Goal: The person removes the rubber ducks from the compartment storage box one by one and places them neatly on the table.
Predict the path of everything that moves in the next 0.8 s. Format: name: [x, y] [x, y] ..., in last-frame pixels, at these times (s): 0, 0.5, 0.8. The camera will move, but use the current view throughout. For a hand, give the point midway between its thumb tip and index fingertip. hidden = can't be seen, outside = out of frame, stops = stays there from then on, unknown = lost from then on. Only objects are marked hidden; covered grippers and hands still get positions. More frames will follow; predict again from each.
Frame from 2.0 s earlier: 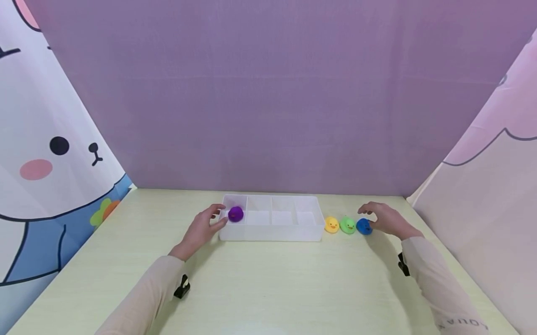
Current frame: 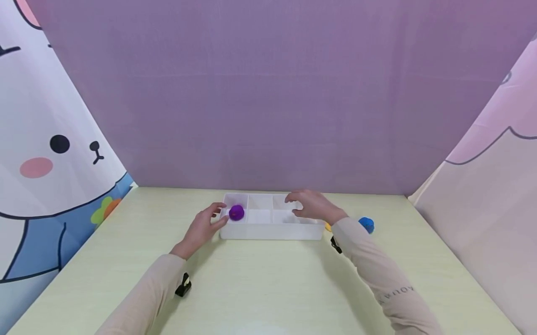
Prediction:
right hand: [287, 208] [267, 207] [255, 206]

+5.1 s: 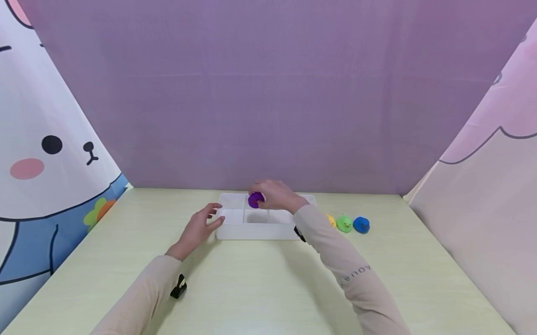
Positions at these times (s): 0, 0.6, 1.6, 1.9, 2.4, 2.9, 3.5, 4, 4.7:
purple rubber duck: [256, 200] [282, 201] [326, 206] [340, 209] [361, 215] [376, 215] [381, 223] stops
right hand: [252, 201] [280, 202] [326, 207] [340, 210] [361, 215] [377, 216] [381, 225] stops

